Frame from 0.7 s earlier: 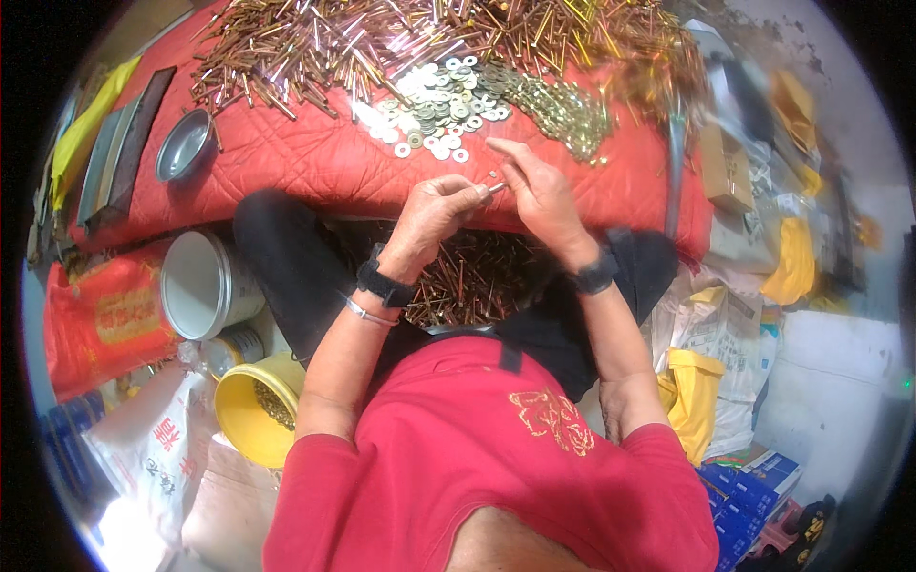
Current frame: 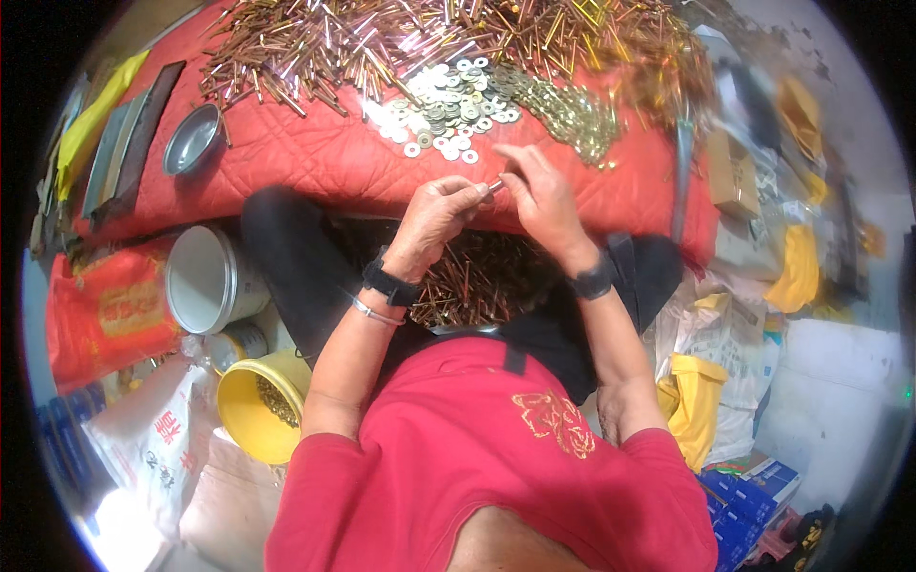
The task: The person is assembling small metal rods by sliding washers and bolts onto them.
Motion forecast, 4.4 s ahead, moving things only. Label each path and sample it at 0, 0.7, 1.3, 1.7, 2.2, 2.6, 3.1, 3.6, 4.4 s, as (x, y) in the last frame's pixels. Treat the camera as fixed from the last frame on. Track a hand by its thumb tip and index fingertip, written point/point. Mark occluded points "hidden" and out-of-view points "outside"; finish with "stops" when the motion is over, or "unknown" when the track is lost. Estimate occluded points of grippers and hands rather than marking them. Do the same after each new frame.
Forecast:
long copper-colored bolt rod: hidden hidden hidden hidden (372, 108) (433, 150) (425, 164) (441, 169) (467, 179)
copper-colored metal sleeve: hidden hidden hidden hidden (536, 144) (520, 151) (509, 154) (495, 157) (511, 186)
flat silver washer: (469, 156) (469, 156) (469, 156) (469, 156) (469, 156) (469, 156) (467, 157) (483, 153) (504, 180)
left hand: (486, 189)/(488, 199) (481, 189)/(480, 200) (337, 103)/(314, 114) (342, 100)/(318, 104) (390, 116)/(385, 107) (429, 148)/(431, 136) (421, 158)/(429, 146) (439, 170)/(443, 163) (460, 179)/(467, 177)
right hand: (504, 174)/(502, 151) (497, 174)/(486, 151) (565, 74)/(569, 70) (566, 76)/(566, 69) (542, 145)/(545, 144) (535, 161)/(528, 149) (482, 153)/(477, 151) (503, 162)/(495, 149) (518, 188)/(505, 175)

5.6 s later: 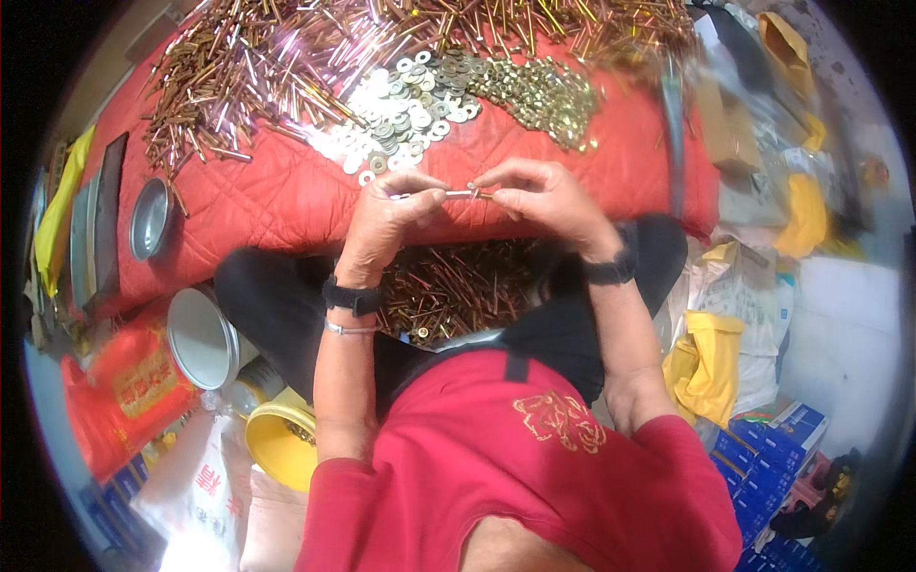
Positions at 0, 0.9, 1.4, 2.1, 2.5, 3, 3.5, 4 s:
long copper-colored bolt rod: (435, 194) (382, 165) (434, 195) (416, 199) (445, 215) (460, 229) (465, 246) (467, 234)
copper-colored metal sleeve: (484, 196) (386, 175) hidden hidden hidden hidden (459, 249) hidden
small brass nut: hidden hidden (491, 150) (472, 178) (460, 196) (484, 213) (489, 228) (488, 221)
left hand: (438, 194)/(442, 191) (370, 150)/(392, 155) (430, 197)/(441, 190) (410, 200)/(418, 199) (443, 213)/(450, 216) (455, 223)/(459, 229) (459, 231)/(470, 242) (470, 233)/(471, 239)
right hand: (497, 199)/(484, 192) (526, 125)/(532, 119) (501, 146)/(499, 142) (460, 156)/(462, 149) (475, 198)/(466, 192) (492, 210)/(486, 203) (496, 220)/(495, 218) (499, 213)/(499, 217)

